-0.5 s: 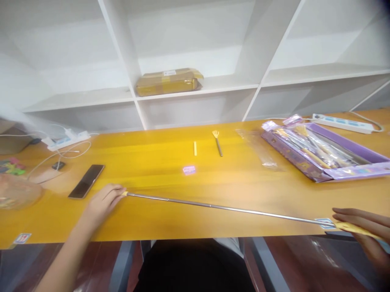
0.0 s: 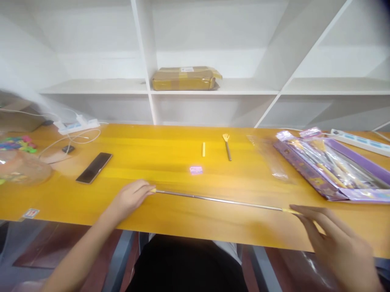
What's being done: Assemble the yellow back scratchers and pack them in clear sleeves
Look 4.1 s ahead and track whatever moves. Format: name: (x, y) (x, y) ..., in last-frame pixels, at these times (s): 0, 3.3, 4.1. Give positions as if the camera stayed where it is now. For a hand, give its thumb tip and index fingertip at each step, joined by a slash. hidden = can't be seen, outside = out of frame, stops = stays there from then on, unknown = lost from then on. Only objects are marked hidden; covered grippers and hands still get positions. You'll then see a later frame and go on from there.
yellow-handled telescopic back scratcher: (222, 201) (219, 204) (195, 205)
left hand: (150, 192)/(154, 188) (136, 196)/(136, 198) (185, 209)/(181, 208)
right hand: (297, 212)/(292, 208) (305, 211)/(298, 204) (212, 210)/(205, 206)

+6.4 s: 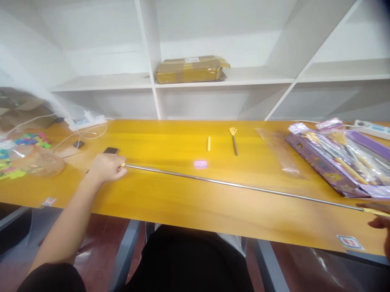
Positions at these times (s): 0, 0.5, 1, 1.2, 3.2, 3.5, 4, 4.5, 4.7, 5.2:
yellow-handled telescopic back scratcher: (238, 186) (203, 174) (194, 182) (191, 186) (181, 161) (181, 159) (193, 171) (201, 162) (222, 160) (208, 169)
clear plastic sleeve: (278, 151) (278, 151) (278, 151) (278, 151) (201, 138) (186, 188) (188, 210) (192, 196) (177, 163) (165, 157)
left hand: (123, 166)/(117, 170) (170, 170)/(171, 174) (178, 179)/(179, 183) (178, 182)/(178, 187) (183, 164)/(188, 161) (182, 162)/(185, 169) (193, 177)/(194, 187) (188, 166)/(192, 177) (166, 147)/(173, 153) (155, 141)/(162, 145)

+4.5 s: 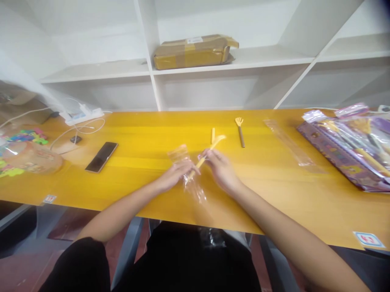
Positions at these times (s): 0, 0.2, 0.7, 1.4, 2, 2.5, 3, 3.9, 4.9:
yellow-handled telescopic back scratcher: (205, 157) (229, 153) (212, 163) (211, 165) (204, 167) (201, 166) (199, 166) (183, 159) (172, 154)
clear plastic sleeve: (196, 193) (179, 158) (166, 152) (185, 163) (171, 153) (177, 154) (181, 156) (174, 154) (169, 151)
left hand: (191, 161)/(195, 172) (166, 141)/(174, 147) (154, 134)/(162, 138) (187, 170)/(189, 157) (178, 151)/(175, 154) (183, 156)/(182, 154) (189, 162)/(188, 157) (187, 159)/(188, 159) (192, 166)/(193, 166)
right hand: (209, 150)/(207, 155) (224, 141)/(220, 147) (196, 165)/(197, 153) (196, 167)/(197, 167) (200, 164)/(199, 176) (198, 164)/(195, 164) (197, 165)/(197, 152) (198, 164)/(198, 158) (196, 170)/(200, 161)

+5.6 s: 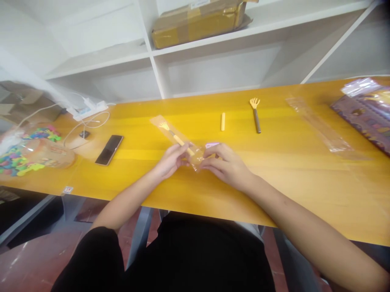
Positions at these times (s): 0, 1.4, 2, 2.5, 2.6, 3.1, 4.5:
yellow-handled telescopic back scratcher: (179, 140) (190, 144) (192, 143) (186, 161) (187, 162) (197, 196) (198, 203)
clear plastic sleeve: (177, 141) (185, 134) (189, 134) (184, 153) (185, 154) (197, 189) (198, 197)
small pink label card: (212, 146) (212, 146) (212, 146) (212, 146) (212, 146) (213, 147) (209, 154)
left hand: (189, 145)/(192, 146) (203, 171)/(205, 159) (200, 166)/(206, 160) (180, 138)/(180, 143) (178, 136)/(180, 141) (194, 150)/(195, 156) (199, 158)/(199, 155)
right hand: (204, 166)/(199, 167) (202, 161)/(205, 171) (204, 160)/(206, 172) (201, 171)/(203, 178) (206, 159)/(205, 161) (215, 150)/(215, 144) (215, 151)/(213, 152)

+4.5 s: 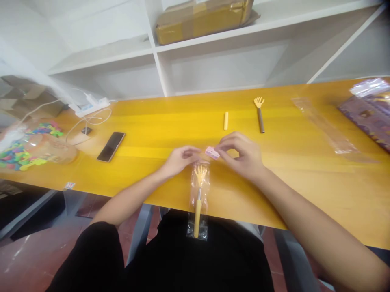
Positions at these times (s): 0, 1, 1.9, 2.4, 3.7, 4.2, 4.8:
yellow-handled telescopic back scratcher: (199, 201) (201, 202) (206, 209) (206, 207) (205, 205) (205, 206) (204, 202)
clear plastic sleeve: (199, 195) (202, 196) (207, 201) (206, 198) stops
small pink label card: (212, 152) (209, 152) (214, 144) (210, 151) (207, 159) (207, 160) (207, 156)
left hand: (201, 157)/(201, 153) (203, 161)/(202, 148) (203, 161)/(211, 150) (194, 156)/(205, 148) (195, 156)/(206, 145) (198, 158)/(207, 145) (205, 162)/(207, 159)
right hand: (217, 150)/(215, 150) (211, 155)/(210, 155) (220, 143)/(216, 139) (213, 151)/(211, 148) (218, 152)/(211, 154) (209, 153)/(210, 144) (212, 153)/(206, 153)

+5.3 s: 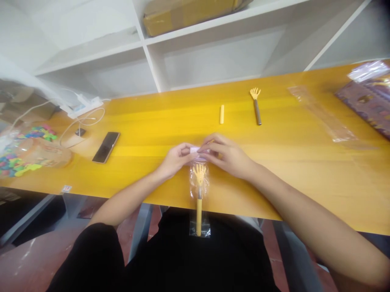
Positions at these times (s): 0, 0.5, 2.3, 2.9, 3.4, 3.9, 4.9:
yellow-handled telescopic back scratcher: (199, 200) (198, 202) hidden outside outside stops
clear plastic sleeve: (199, 193) (198, 195) hidden outside outside stops
small pink label card: (198, 153) (199, 154) hidden outside outside stops
back scratcher with bare metal shaft: (257, 107) (257, 107) (257, 107) (257, 107) (257, 107) (237, 91) (168, 118)
short yellow handle tube: (222, 114) (222, 114) (222, 114) (222, 114) (222, 114) (222, 114) (189, 133)
left hand: (198, 154)/(197, 151) (199, 157)/(196, 150) (185, 144)/(194, 141) (193, 151)/(202, 153) (193, 152)/(198, 157) (193, 154)/(199, 160) (184, 144)/(182, 150)

